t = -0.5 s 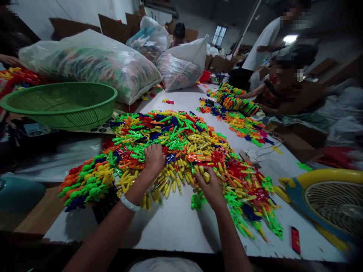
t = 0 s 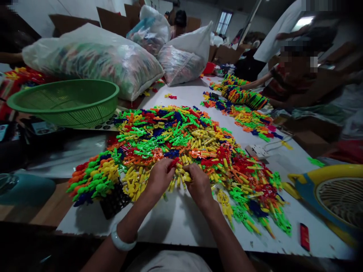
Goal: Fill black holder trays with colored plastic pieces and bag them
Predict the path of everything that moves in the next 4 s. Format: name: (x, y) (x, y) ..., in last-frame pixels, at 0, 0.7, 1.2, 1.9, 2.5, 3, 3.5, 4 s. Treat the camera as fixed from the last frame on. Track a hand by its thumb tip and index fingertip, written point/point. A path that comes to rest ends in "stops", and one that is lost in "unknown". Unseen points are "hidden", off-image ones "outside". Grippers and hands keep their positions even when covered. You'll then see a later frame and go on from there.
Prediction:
bunch of yellow plastic tubes: (186, 176) (227, 168) (197, 174) (185, 177) (188, 176) (191, 175) (233, 169) hidden
red plastic piece: (174, 164) (203, 161) hidden hidden hidden hidden hidden hidden
dark blue plastic piece: (172, 154) (172, 154) (174, 151) (171, 163) (173, 164) (176, 165) (215, 153) (215, 161)
left hand: (174, 167)/(176, 168) (173, 166)/(175, 161) (175, 157)/(175, 150) (171, 164)/(171, 159) unknown
right hand: (186, 173)/(181, 172) (214, 167)/(214, 165) (190, 173)/(190, 170) (176, 175)/(177, 177) unknown

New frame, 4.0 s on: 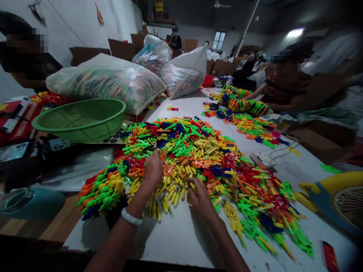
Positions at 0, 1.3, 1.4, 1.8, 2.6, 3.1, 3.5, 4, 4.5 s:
orange plastic piece: (161, 155) (185, 184) (186, 189) hidden hidden hidden hidden hidden hidden
left hand: (162, 161)/(159, 153) (183, 190)/(183, 193) (183, 194)/(183, 200) (156, 173)/(163, 164) (176, 176)/(175, 175) (174, 179)/(172, 175) (175, 180)/(174, 178) (148, 169)/(152, 163) (171, 179)/(171, 177)
right hand: (189, 187)/(186, 180) (191, 186)/(186, 185) (189, 188)/(188, 182) (230, 180)/(230, 165) (180, 190)/(183, 184) (180, 191)/(184, 188) (178, 191)/(183, 181) (207, 175)/(201, 167) (181, 182)/(178, 177)

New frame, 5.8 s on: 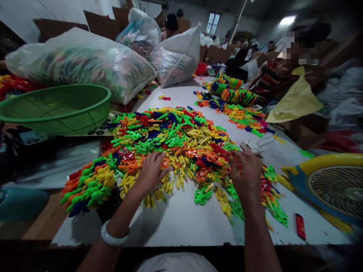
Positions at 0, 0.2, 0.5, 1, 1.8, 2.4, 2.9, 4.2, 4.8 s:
orange plastic piece: hidden hidden (156, 155) (159, 164) (171, 168) (215, 154) hidden hidden hidden
left hand: (172, 171)/(171, 160) (164, 166)/(166, 157) (156, 158)/(157, 160) (162, 162)/(160, 166) (169, 170)/(168, 166) (176, 146)/(174, 141) unknown
right hand: (220, 161)/(218, 157) (203, 162)/(196, 157) (174, 162)/(171, 161) (171, 172)/(172, 168) (176, 175)/(178, 171) (220, 155)/(222, 146) (183, 170)/(181, 172) (193, 164)/(185, 158) (169, 164)/(167, 161)

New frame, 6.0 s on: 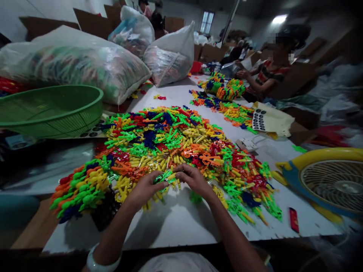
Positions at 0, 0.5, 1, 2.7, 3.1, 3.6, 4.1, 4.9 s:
green plastic piece: (167, 177) (214, 151) hidden hidden hidden hidden hidden hidden
yellow plastic piece: hidden hidden (152, 160) (168, 173) (212, 151) hidden hidden hidden
left hand: (171, 182)/(170, 178) (153, 167)/(150, 161) (155, 161)/(151, 156) (158, 161)/(157, 159) (169, 184)/(165, 169) (163, 188)/(159, 172) unknown
right hand: (176, 173)/(173, 173) (213, 160)/(210, 156) (172, 178)/(172, 178) (173, 174)/(176, 178) (218, 164)/(217, 160) (161, 186)/(159, 169) (171, 169)/(167, 160) (160, 186)/(160, 166)

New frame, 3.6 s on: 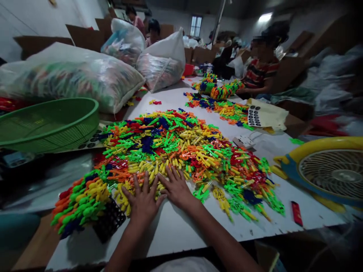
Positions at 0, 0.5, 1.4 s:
right hand: (160, 191)/(157, 175) (169, 173)/(164, 165) (159, 191)/(158, 171)

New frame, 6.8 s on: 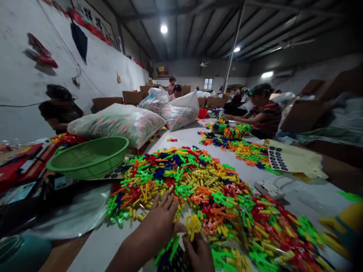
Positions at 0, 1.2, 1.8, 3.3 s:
left hand: (183, 225)/(183, 200) (186, 225)/(186, 221) (188, 231)/(187, 216) (188, 230)/(183, 216)

